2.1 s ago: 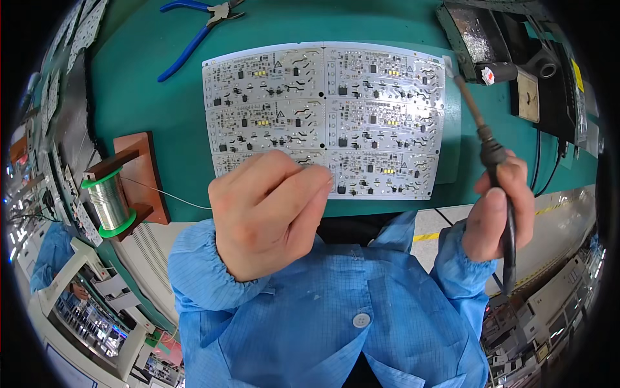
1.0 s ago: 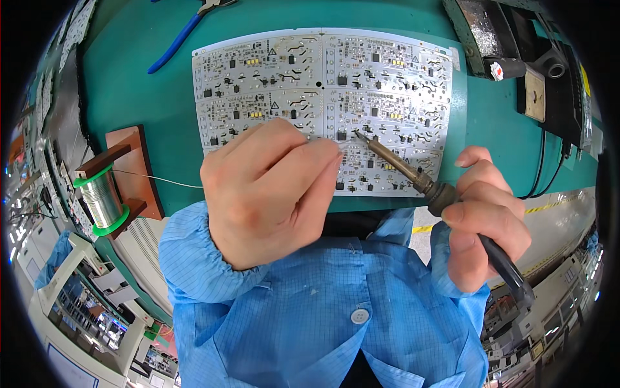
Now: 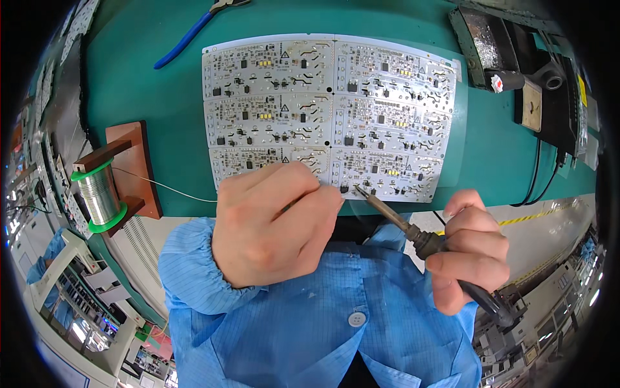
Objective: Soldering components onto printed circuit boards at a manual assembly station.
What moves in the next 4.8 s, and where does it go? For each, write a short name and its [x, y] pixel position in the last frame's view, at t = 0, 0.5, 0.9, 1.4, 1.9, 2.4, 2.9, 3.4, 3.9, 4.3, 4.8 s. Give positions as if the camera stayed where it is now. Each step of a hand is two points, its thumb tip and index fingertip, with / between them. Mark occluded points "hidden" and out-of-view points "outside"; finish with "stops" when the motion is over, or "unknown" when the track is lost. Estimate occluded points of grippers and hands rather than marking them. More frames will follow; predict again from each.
soldering iron: [427, 244] [448, 187] [431, 169] [484, 169] [514, 124] [488, 176] [489, 172] [504, 137] [501, 129] [532, 130] [486, 216]
solder wire strand: [172, 189] [163, 159] [163, 156] [157, 157] [199, 155] [208, 142] [208, 142] [200, 100] [209, 113] [208, 139] [208, 164]
left hand: [318, 205]/[332, 200] [315, 126]/[330, 116] [315, 122]/[330, 112] [310, 137]/[325, 121] [371, 150]/[397, 143] [384, 124]/[401, 121] [388, 125]/[406, 118] [395, 74]/[404, 68] [398, 66]/[408, 66] [286, 101]/[291, 88] [381, 174]/[396, 173]
right hand: [437, 266]/[434, 258] [457, 233]/[464, 210] [443, 217]/[445, 188] [493, 220]/[502, 181] [505, 157]/[516, 129] [500, 212]/[497, 186] [505, 206]/[502, 180] [521, 171]/[516, 142] [521, 156]/[515, 130] [529, 170]/[533, 134] [499, 248]/[497, 224]

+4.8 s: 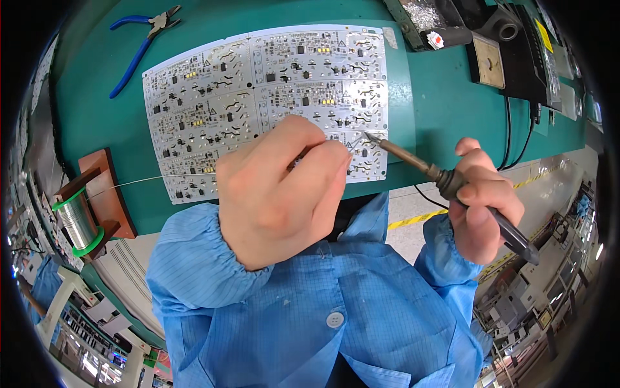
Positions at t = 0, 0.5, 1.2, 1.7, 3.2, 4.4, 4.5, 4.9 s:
soldering iron: [451, 183] [448, 175] [461, 55] [529, 109] [486, 142] [494, 124] [496, 127] [479, 113]
solder wire strand: [155, 178] [159, 178] hidden hidden hidden [158, 201] stops
white circuit board panel: [260, 110] [260, 110] [260, 110] [260, 220] [308, 212] [315, 163] [305, 159] [276, 165]
left hand: [325, 160]/[336, 155] [327, 161]/[339, 150] [130, 134]/[134, 117] [87, 232]/[84, 179] [173, 231]/[102, 235] [192, 196]/[85, 189] [191, 203]/[89, 198] [153, 177]/[115, 180]
right hand: [473, 216]/[466, 190] [479, 207]/[466, 188] [457, 86]/[464, 61] [456, 157]/[533, 117] [448, 202]/[489, 147] [447, 174]/[496, 128] [435, 175]/[498, 134] [458, 182]/[479, 119]

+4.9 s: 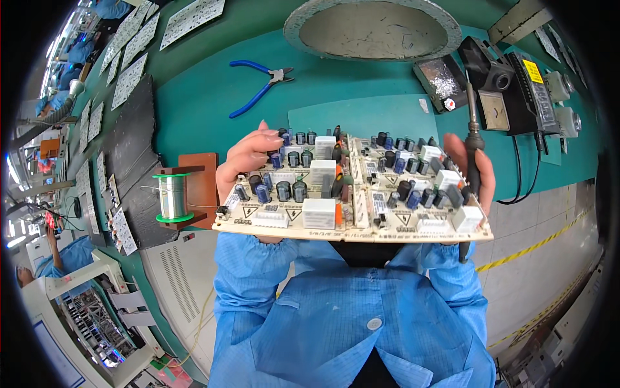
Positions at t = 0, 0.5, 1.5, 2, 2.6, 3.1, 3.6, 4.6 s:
soldering iron: [474, 144] [451, 161] stops
white circuit board panel: [351, 186] [299, 203] [225, 25] [205, 38] [250, 19] [212, 26] stops
white circuit board panel: [192, 21] [192, 21] [192, 21] [192, 21] [192, 21] [169, 46] [169, 43] [156, 48]
left hand: [284, 167]/[256, 161] [198, 191]/[181, 191] [199, 17]/[185, 33] [176, 28]/[168, 47] [207, 12]/[195, 22] [186, 32]/[169, 41] [213, 27]/[192, 21] outside
right hand: [464, 188]/[478, 149] [438, 194]/[451, 161] [428, 195]/[451, 164] stops

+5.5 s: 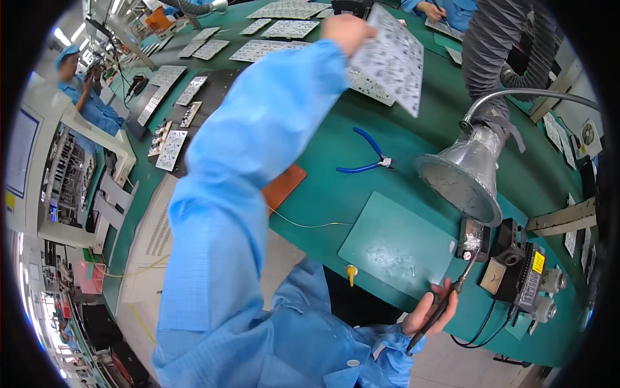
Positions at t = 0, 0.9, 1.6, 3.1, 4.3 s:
soldering iron: [455, 287] [466, 279] [439, 285] [431, 277] [387, 263]
solder wire strand: [310, 226] hidden [281, 209] [308, 201] [304, 207]
white circuit board panel: [389, 58] [393, 264] [405, 263] [404, 262] [395, 248]
left hand: [380, 36]/[371, 35] [387, 216]/[388, 206] [341, 230]/[340, 229] [359, 228]/[365, 225] [352, 234]/[351, 234]
right hand: [430, 299]/[456, 291] [440, 289]/[466, 282] [402, 298]/[435, 282] [435, 291]/[439, 279] [382, 277]/[394, 269]

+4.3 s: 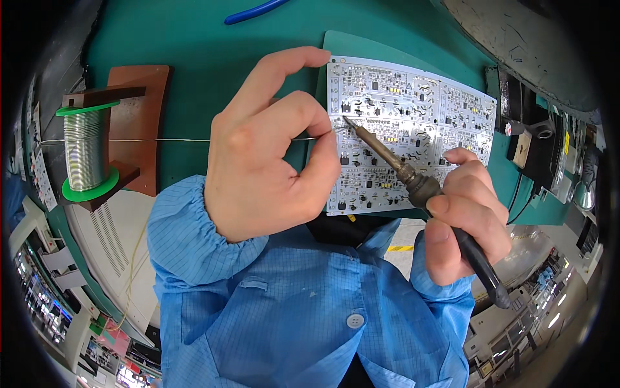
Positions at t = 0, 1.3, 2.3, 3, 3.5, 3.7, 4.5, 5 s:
soldering iron: [423, 190] [499, 153] [513, 156] [511, 189] [509, 191] [508, 192] [521, 161] [501, 212]
solder wire strand: [184, 140] [190, 168] [357, 135] [407, 85] [394, 80] [387, 77] [367, 113] [352, 138]
left hand: [316, 134]/[316, 139] [299, 158]/[299, 154] [417, 183]/[439, 181] [465, 137]/[475, 135] [465, 131]/[475, 130] [463, 131]/[473, 129] [380, 137]/[394, 129] [441, 164]/[460, 165]
right hand: [428, 231]/[442, 202] [474, 177]/[500, 162] [498, 177]/[511, 162] [513, 211]/[517, 197] [511, 210]/[513, 197] [511, 211]/[512, 199] [507, 193]/[518, 169] [508, 235]/[509, 219]

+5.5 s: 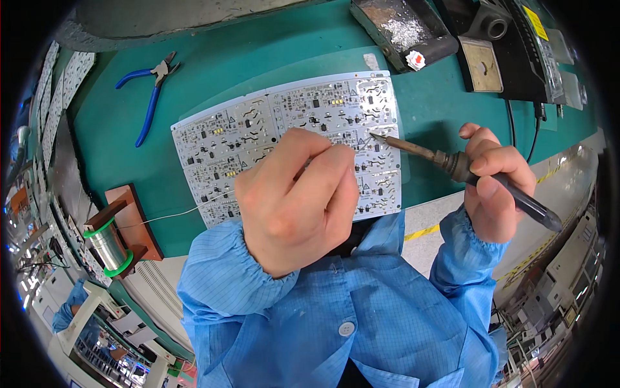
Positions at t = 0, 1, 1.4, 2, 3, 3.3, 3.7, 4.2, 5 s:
soldering iron: [458, 166] [455, 201] [455, 204] [455, 81] [512, 134] [504, 162] [474, 176] [475, 176] [479, 150]
solder wire strand: [179, 213] [192, 214] [188, 221] hidden [168, 149] stops
white circuit board panel: [285, 155] [285, 155] [285, 155] [285, 155] [254, 256] [272, 234] [285, 246] [308, 257] [367, 222]
left hand: [336, 166]/[347, 155] [337, 198]/[348, 190] [329, 198]/[343, 189] [137, 163]/[138, 144] [146, 309]/[106, 277] [149, 298]/[112, 268] [168, 243]/[129, 231] [198, 263]/[126, 242] [343, 277]/[254, 311]
right hand: [485, 192]/[478, 167] [475, 231]/[475, 206] [473, 230]/[473, 206] [458, 130]/[477, 93] [419, 200]/[513, 159] [412, 227]/[494, 182] [405, 238]/[431, 205] [430, 226]/[448, 192] [455, 182]/[458, 161]

